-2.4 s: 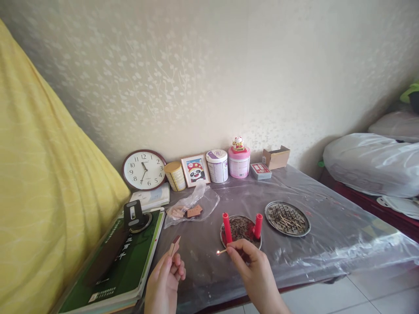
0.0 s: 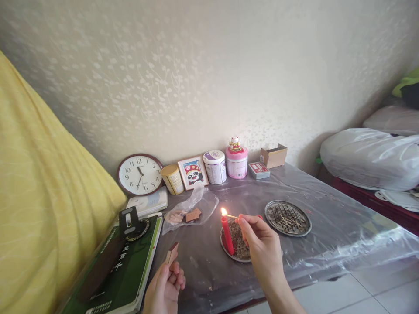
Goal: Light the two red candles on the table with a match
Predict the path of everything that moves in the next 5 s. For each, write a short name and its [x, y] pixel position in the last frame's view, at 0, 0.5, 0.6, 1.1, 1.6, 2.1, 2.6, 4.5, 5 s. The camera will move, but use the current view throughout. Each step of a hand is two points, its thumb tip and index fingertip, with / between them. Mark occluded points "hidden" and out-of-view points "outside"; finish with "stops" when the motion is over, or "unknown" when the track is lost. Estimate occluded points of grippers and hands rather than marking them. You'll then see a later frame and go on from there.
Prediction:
wooden matchstick: [232, 216] [233, 215] [236, 214] [265, 213] [265, 218] [264, 217] [265, 217] [292, 216] hidden
small brown matchbox: [172, 255] [172, 255] [172, 255] [174, 256] [175, 255] [175, 255] [175, 255] hidden [180, 258]
right hand: [239, 218]/[237, 221] [241, 217]/[239, 219] [244, 216]/[243, 218] [274, 214]/[271, 217] [272, 218]/[269, 220] [272, 217]/[269, 221] [273, 217]/[270, 221] [298, 217]/[296, 216] [296, 224]/[292, 224]

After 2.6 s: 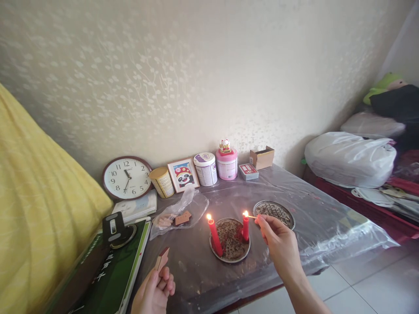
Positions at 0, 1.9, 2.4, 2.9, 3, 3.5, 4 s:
wooden matchstick: [251, 217] [277, 215] hidden hidden hidden hidden hidden
small brown matchbox: [162, 260] hidden [167, 263] [199, 279] [200, 277] [190, 283] [191, 284]
right hand: [258, 216]/[256, 220] [282, 215]/[282, 215] [278, 223]/[275, 223] [200, 276]/[198, 273] [203, 273]/[201, 270] [202, 307]/[195, 275] [204, 303]/[194, 278]

